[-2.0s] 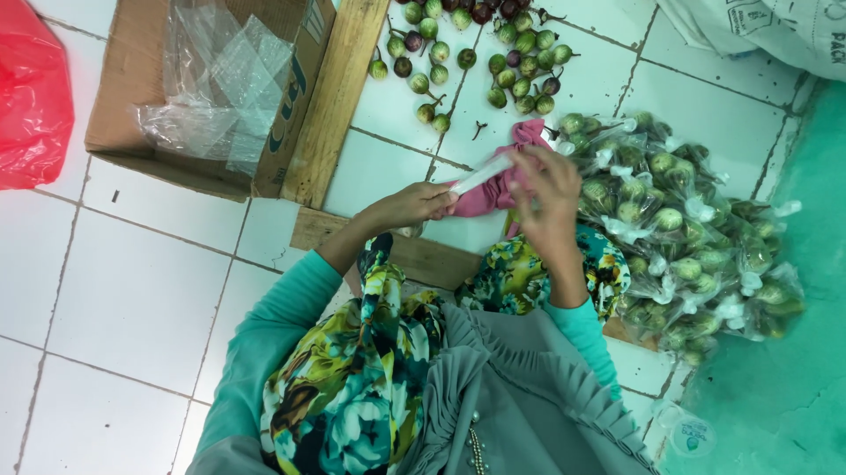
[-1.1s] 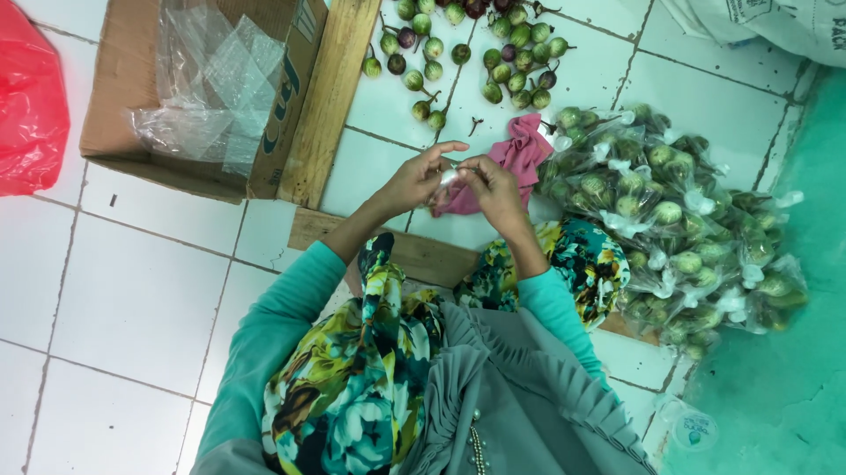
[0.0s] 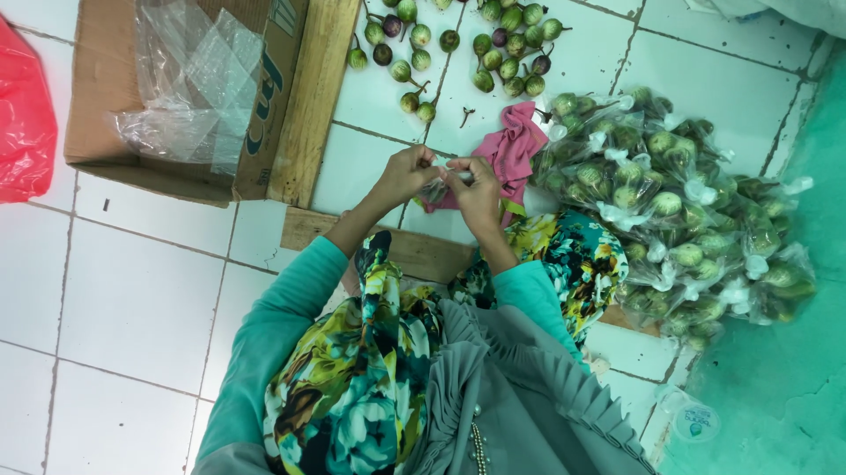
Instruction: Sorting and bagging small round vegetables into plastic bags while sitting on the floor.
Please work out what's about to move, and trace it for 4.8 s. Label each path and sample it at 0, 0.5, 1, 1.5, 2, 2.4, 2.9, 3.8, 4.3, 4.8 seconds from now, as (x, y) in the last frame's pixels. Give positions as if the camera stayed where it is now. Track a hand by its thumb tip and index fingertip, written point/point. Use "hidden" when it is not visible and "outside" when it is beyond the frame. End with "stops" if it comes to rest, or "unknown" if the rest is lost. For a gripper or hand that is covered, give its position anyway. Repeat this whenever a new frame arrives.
small clear bag of round eggplants: (436, 189) (432, 188) (435, 188) (455, 206) (656, 159) (662, 174) (640, 153) hidden hidden hidden
pink cloth: (509, 152) (509, 152) (509, 152) (509, 152) (509, 152) (509, 152) (509, 152) (463, 196) (468, 205) (468, 205)
left hand: (436, 168)/(435, 169) (432, 169)/(433, 168) (426, 177)/(438, 172) (452, 188)/(469, 168) (565, 206)/(605, 175) (630, 164)/(668, 139) (586, 144)/(608, 140) (459, 188)/(458, 177) (343, 134)/(346, 112) (204, 90)/(199, 76)
right hand: (439, 171)/(448, 164) (444, 173)/(451, 140) (439, 175)/(444, 168) (475, 168)/(472, 158) (698, 178)/(699, 156) (693, 185)/(696, 161) (673, 176)/(679, 150) (463, 170)/(467, 173) (374, 117)/(365, 109) (222, 62)/(213, 57)

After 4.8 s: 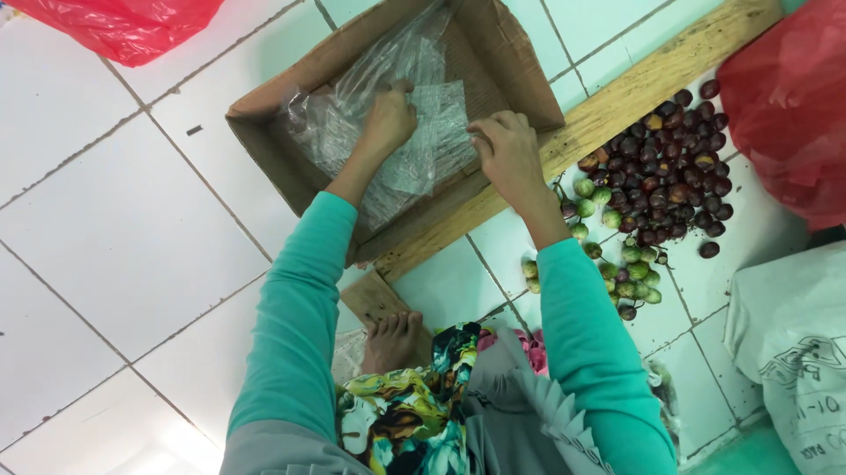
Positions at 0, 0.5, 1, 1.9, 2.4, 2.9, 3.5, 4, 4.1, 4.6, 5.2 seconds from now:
pink cloth: (526, 350) (526, 350) (526, 350) (526, 350) (510, 354) (507, 350) (599, 427) (578, 443) (594, 458) (579, 446) (566, 435)
long clear plastic bag: (416, 125) (455, 129) (518, 196) (498, 355) (519, 324) (489, 308) stops
small round green eggplant: (613, 299) (613, 299) (613, 299) (613, 299) (613, 299) (589, 287) (597, 385) (585, 449) (582, 456) (554, 443) hidden
left hand: (407, 107)/(410, 88) (450, 125)/(458, 132) (556, 311)/(556, 270) (496, 383)/(514, 384) (552, 363)/(545, 337) (569, 290)/(593, 295) (597, 394)/(602, 373) (582, 454)/(586, 450) (589, 459)/(594, 437) (565, 446)/(572, 420) (559, 441)/(568, 418)
right hand: (474, 140)/(470, 130) (506, 108)/(514, 69) (540, 272)/(551, 276) (533, 398)/(540, 396) (518, 389)/(541, 361) (529, 374)/(539, 357) (605, 465)/(629, 455) (572, 439)/(586, 436) (587, 451)/(603, 448) (579, 437)/(599, 427) (575, 433)/(589, 413)

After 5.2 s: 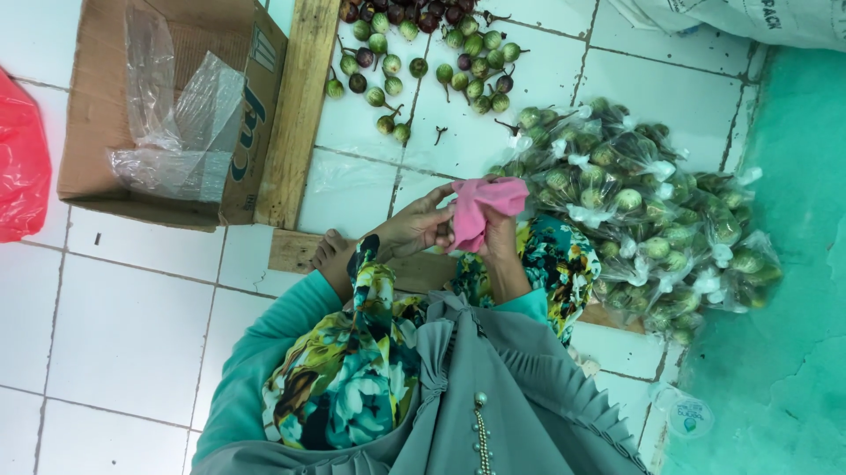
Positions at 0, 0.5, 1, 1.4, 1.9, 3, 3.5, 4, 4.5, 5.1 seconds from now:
pink cloth: (481, 207) (464, 209) (459, 212) (455, 216) (455, 216) (450, 211) (445, 206) (458, 185) (510, 201) (475, 205)
long clear plastic bag: (364, 175) (364, 175) (364, 175) (364, 175) (363, 177) (359, 185) (388, 179) stops
small round green eggplant: hidden hidden (426, 204) (460, 188) (453, 177) (347, 218) (351, 216) stops
small round green eggplant: (400, 132) (400, 132) (400, 132) (400, 132) (400, 132) (400, 132) (415, 145) (434, 163) (461, 187) (446, 186)
left hand: (453, 209)/(461, 190) (455, 210)/(441, 162) (431, 211)/(409, 164) (443, 185)/(445, 161) (427, 181)/(426, 179) (353, 131)/(356, 124) (398, 144)/(411, 136) (451, 206)/(466, 183) (461, 191)/(474, 169) (457, 200)/(455, 174)
right hand: (467, 193)/(479, 172) (447, 198)/(463, 195) (460, 212)/(468, 186) (464, 187)/(466, 173) (454, 180)/(463, 167) (458, 219)/(444, 202) (461, 208)/(449, 188) (459, 194)/(473, 167) (544, 186)/(538, 176) (480, 180)/(482, 183)

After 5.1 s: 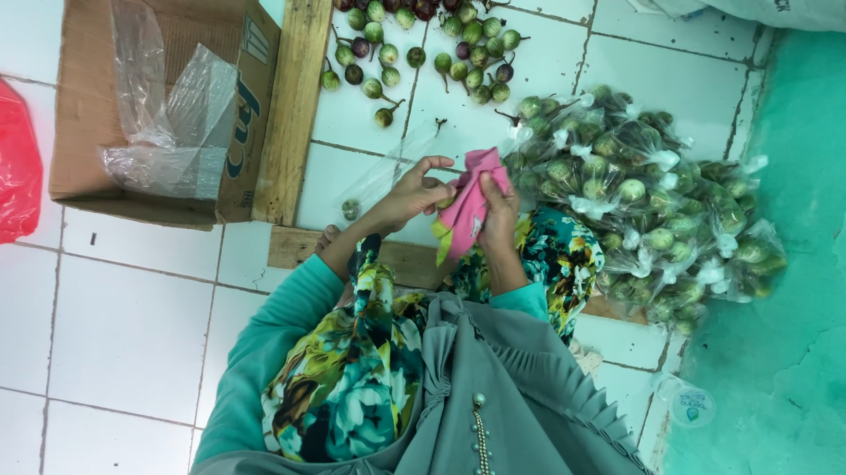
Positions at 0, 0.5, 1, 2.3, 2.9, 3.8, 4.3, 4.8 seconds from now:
pink cloth: (472, 198) (465, 196) (465, 196) (465, 196) (470, 193) (431, 168) (482, 186) (458, 197)
long clear plastic bag: (385, 172) (385, 172) hidden (350, 178) (259, 126) (267, 121) stops
small round green eggplant: (350, 208) hidden hidden (345, 201) (304, 170) (315, 175) stops
small round green eggplant: (443, 178) (433, 177) (468, 158) hidden (292, 157) (314, 158) stops
small round green eggplant: (383, 117) (383, 117) (383, 117) (383, 117) (383, 117) (415, 155) (433, 177) (432, 211)
left hand: (454, 193)/(451, 166) (441, 158)/(443, 150) (424, 129)/(422, 123) (330, 176)/(328, 171) (231, 121)/(216, 111) (439, 177)/(443, 171) (425, 170)/(441, 161) (444, 183)/(446, 189)
right hand: (477, 173)/(480, 175) (456, 175)/(449, 168) (489, 159)/(485, 156) (375, 154)/(364, 150) (448, 217)/(452, 171) (431, 188)/(433, 157) (517, 171)/(510, 162) (466, 173)/(467, 176)

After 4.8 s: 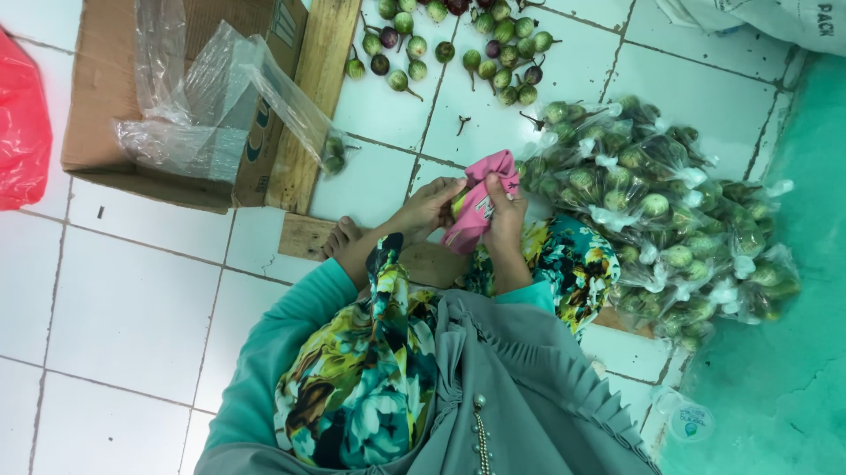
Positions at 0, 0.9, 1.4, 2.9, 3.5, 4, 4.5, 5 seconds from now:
pink cloth: (480, 198) (484, 205) (482, 196) (482, 196) (475, 204) (485, 193) (466, 159) (487, 193)
long clear plastic bag: (295, 108) (295, 108) (295, 108) (373, 166) (322, 125) (309, 104) stops
small round green eggplant: (448, 208) (438, 196) (439, 192) hidden (325, 125) (332, 129) stops
small round dark purple eggplant: (379, 65) (379, 65) (379, 65) (379, 65) (379, 65) (380, 62) (446, 144) (458, 182)
left hand: (463, 181)/(464, 187) (437, 178)/(443, 185) (336, 112)/(331, 98) (387, 179)/(383, 176) (310, 49)/(307, 34) (374, 70)/(375, 56) (445, 145)/(439, 148) (456, 192)/(466, 178)
right hand: (489, 173)/(490, 177) (486, 178)/(512, 154) (459, 184)/(453, 201) (379, 156)/(372, 140) (472, 174)/(473, 165) (478, 206)/(465, 176) (475, 173)/(499, 134) (514, 180)/(515, 164)

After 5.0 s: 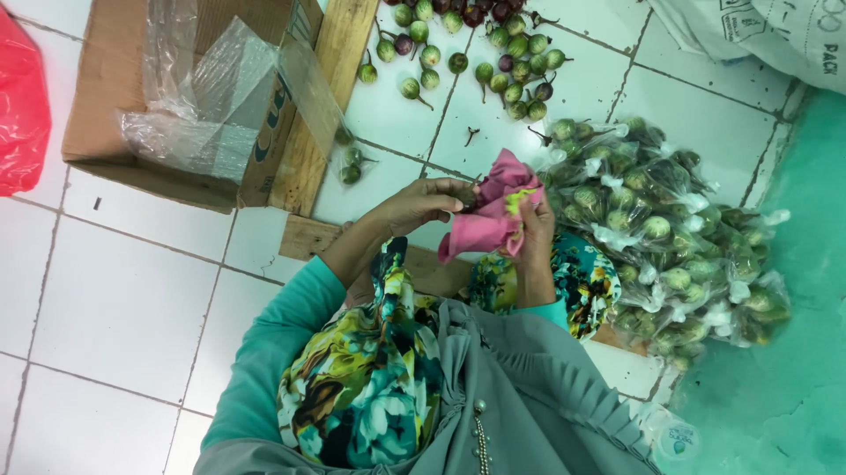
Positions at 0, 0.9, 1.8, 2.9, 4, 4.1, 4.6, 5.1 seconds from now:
pink cloth: (496, 208) (466, 228) (482, 218) stops
long clear plastic bag: (320, 108) (320, 108) (329, 112) (441, 154) (437, 145) (435, 148) (448, 134) (479, 134)
small round green eggplant: (350, 173) (350, 173) (350, 173) hidden hidden hidden hidden (424, 195)
small round green eggplant: (344, 136) (344, 136) (344, 136) hidden hidden hidden hidden (434, 162)
small round dark purple eggplant: (467, 195) (454, 212) (403, 185) (452, 144) (425, 151) (425, 156) (429, 156) (448, 147)
left hand: (465, 205)/(475, 192) (453, 214)/(446, 195) (311, 64)/(280, 42) (441, 154)/(434, 144) (431, 131)/(419, 121) (431, 136)/(423, 130) (443, 193)/(442, 159) (449, 186)/(434, 185)
right hand: (522, 196)/(523, 180) (471, 198)/(478, 199) (424, 171)/(418, 169) (476, 133)/(477, 131) (452, 146)/(458, 136) (452, 154)/(457, 145) (442, 156)/(444, 156) (519, 140)/(527, 133)

